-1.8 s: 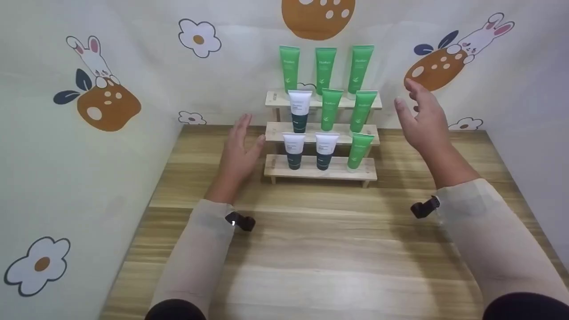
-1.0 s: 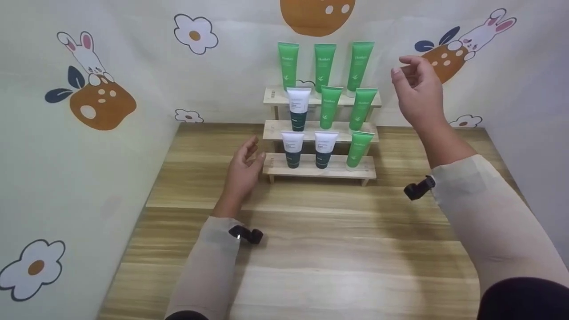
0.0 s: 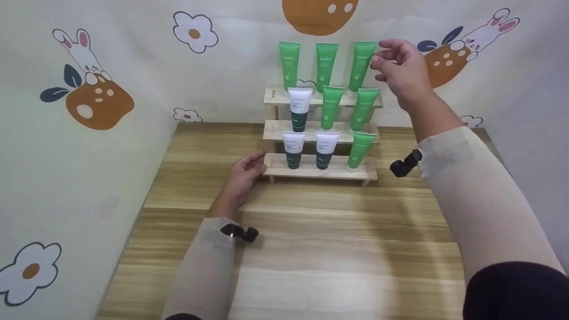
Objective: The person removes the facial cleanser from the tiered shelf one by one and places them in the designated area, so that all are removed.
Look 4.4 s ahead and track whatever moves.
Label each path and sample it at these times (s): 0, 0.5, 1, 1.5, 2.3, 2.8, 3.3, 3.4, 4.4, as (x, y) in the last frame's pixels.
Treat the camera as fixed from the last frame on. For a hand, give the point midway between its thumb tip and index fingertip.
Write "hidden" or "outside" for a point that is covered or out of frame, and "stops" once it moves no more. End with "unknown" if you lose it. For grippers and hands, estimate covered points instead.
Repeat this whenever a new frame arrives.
green tube with white cap: (361, 66) (360, 65) (381, 65) (403, 88) (403, 126) (403, 138) (397, 146) stops
right hand: (371, 55) (361, 60) (383, 62) (406, 77) (409, 113) (405, 124) (397, 132) (395, 133) (400, 136)

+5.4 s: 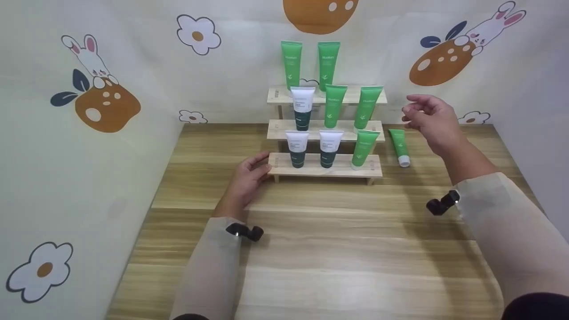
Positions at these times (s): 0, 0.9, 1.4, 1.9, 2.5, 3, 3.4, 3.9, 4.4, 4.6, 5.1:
green tube with white cap: (327, 66) (327, 66) (327, 66) (327, 66) (329, 67) (340, 66) (370, 66) (402, 72) (427, 103) (429, 114) (426, 133)
right hand: (401, 107) (381, 55) (352, 46) (338, 48) (332, 53) (343, 53) (374, 53) (412, 56) (435, 82) (437, 93) (429, 115)

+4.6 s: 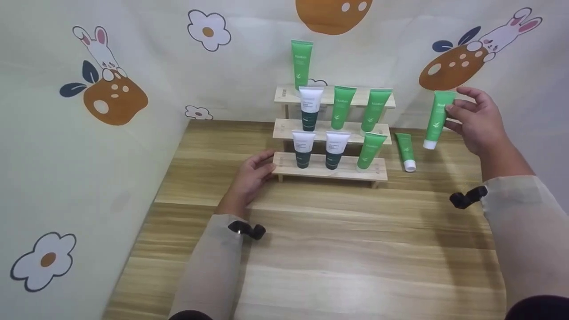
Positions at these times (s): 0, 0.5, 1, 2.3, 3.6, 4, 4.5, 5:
green tube with white cap: (437, 119) (434, 138) (431, 147) (429, 153) stops
right hand: (447, 98) (437, 120) (435, 130) (438, 132) (419, 73) (396, 55) (362, 41) (329, 44)

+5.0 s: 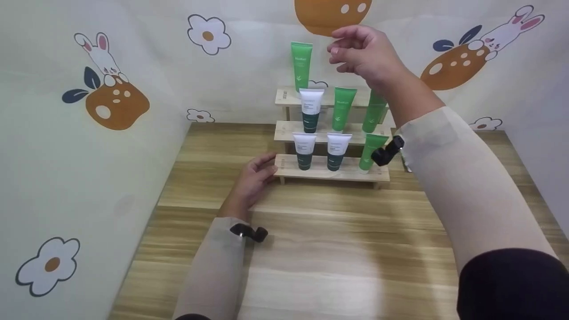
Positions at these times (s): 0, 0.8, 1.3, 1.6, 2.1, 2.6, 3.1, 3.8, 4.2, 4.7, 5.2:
green tube with white cap: (301, 67) (302, 66) (314, 67) (334, 67) (377, 68) (422, 79) (445, 113) (458, 142) (454, 150) (452, 154) (452, 155)
right hand: (328, 46) (305, 53) (319, 52) (340, 48) (388, 49) (437, 61) (456, 92) (464, 121) (458, 131) (453, 138) (453, 139)

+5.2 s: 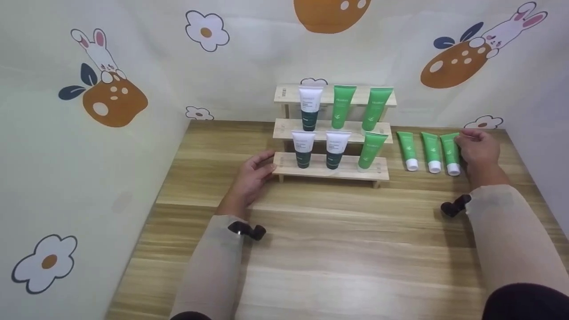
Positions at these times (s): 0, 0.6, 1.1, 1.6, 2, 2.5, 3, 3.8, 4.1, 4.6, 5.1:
green tube with white cap: (374, 109) (374, 109) (374, 109) (374, 109) (374, 109) (374, 109) (374, 109) (398, 112) (417, 114) (451, 124) (479, 135)
right hand: (453, 137) (458, 138) (445, 125) (421, 113) (403, 108) (389, 101) (384, 96) (410, 97) (431, 99) (465, 109) (488, 117)

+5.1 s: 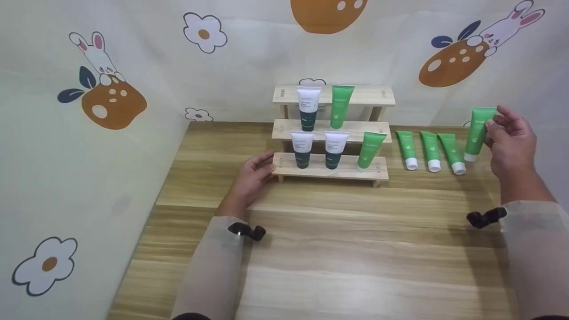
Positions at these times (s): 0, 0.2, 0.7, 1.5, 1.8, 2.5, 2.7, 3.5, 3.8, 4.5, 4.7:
green tube with white cap: (477, 133) (481, 140) (476, 147) (471, 151) stops
right hand: (487, 115) (489, 120) (484, 128) (476, 134) (476, 137) (479, 129) (471, 118) (406, 109) (379, 107) (348, 97) (347, 97)

